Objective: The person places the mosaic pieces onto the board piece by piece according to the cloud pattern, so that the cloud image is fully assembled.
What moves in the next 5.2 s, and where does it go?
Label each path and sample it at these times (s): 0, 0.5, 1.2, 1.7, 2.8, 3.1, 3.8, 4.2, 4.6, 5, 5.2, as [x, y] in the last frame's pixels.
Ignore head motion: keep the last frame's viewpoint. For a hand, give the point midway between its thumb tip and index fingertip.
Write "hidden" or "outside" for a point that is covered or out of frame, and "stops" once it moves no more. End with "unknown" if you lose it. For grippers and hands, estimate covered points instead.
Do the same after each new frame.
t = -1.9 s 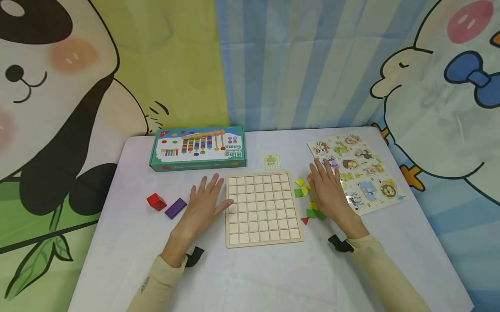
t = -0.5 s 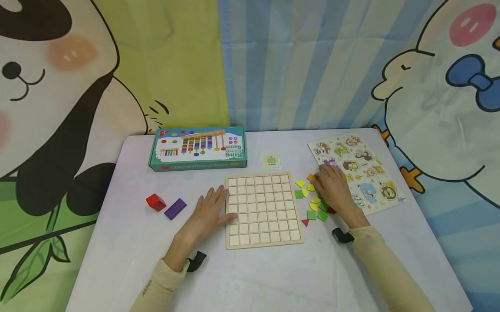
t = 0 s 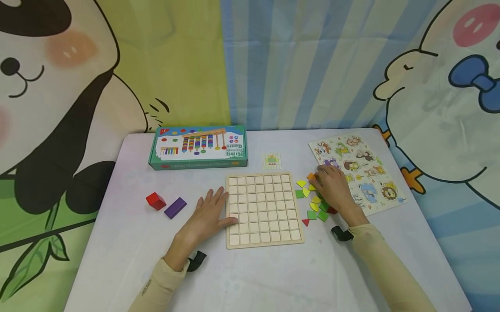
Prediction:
orange square mosaic tile: [311, 177] [311, 176] [303, 172] [280, 171] [259, 187] stops
right hand: [312, 179] [312, 179] [303, 174] [280, 173] [259, 188] [259, 189] [259, 189] [258, 189] [262, 188] [286, 182] [298, 178]

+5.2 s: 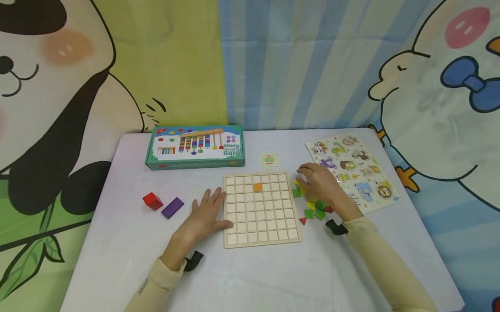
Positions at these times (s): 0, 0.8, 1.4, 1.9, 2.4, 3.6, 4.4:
yellow mosaic tile: [319, 179] [319, 178] [315, 179] [314, 180] [311, 176] [286, 174] [267, 185]
right hand: [295, 177] [319, 181] [315, 182] [312, 182] [308, 176] [285, 175] [265, 186]

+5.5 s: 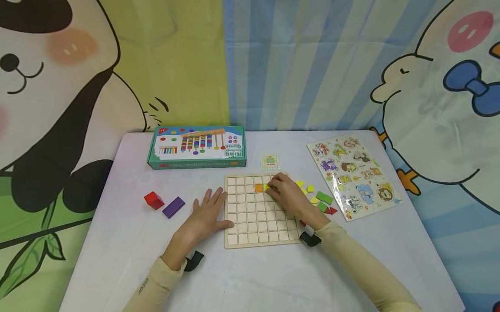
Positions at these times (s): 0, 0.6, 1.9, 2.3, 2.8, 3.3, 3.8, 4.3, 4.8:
yellow mosaic tile: [311, 188] hidden [312, 188] [312, 189] [310, 186] [290, 186] [278, 194] stops
right hand: [265, 189] [286, 183] [309, 190] [310, 192] [307, 189] [288, 189] [275, 196] stops

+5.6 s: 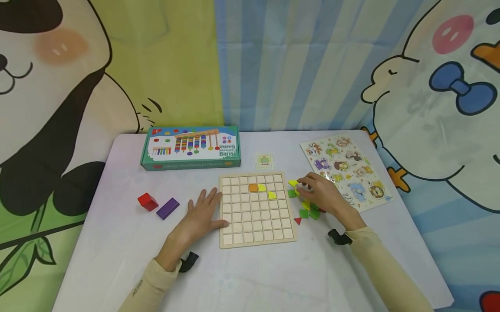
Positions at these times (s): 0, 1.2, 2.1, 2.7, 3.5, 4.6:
yellow mosaic tile: [306, 198] [306, 199] [304, 197] [303, 193] [275, 201] [273, 204]
right hand: [296, 188] [305, 199] [302, 200] [300, 196] [273, 204] [270, 205]

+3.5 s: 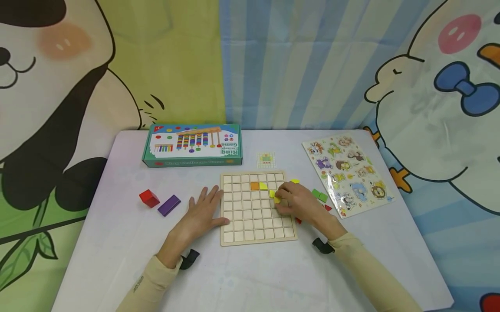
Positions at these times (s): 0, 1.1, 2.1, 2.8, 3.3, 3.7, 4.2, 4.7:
green square mosaic tile: [316, 193] [316, 193] [316, 193] [315, 193] [312, 191] [301, 185] [279, 185] [266, 192]
right hand: [274, 202] [271, 204] [308, 192] [314, 195] [311, 194] [299, 188] [277, 188] [263, 194]

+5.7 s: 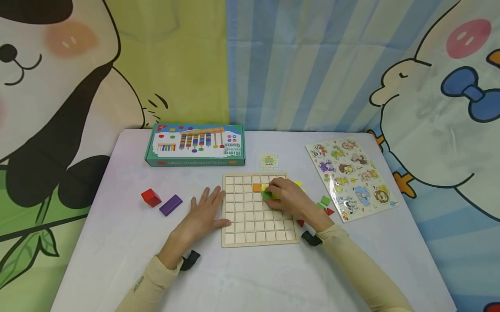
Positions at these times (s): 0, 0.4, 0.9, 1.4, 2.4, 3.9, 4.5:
green square mosaic tile: [325, 200] [325, 200] [325, 200] [325, 200] [326, 200] [274, 199] [268, 205]
right hand: [264, 198] [273, 196] [293, 193] [314, 198] [325, 202] [272, 201] [265, 207]

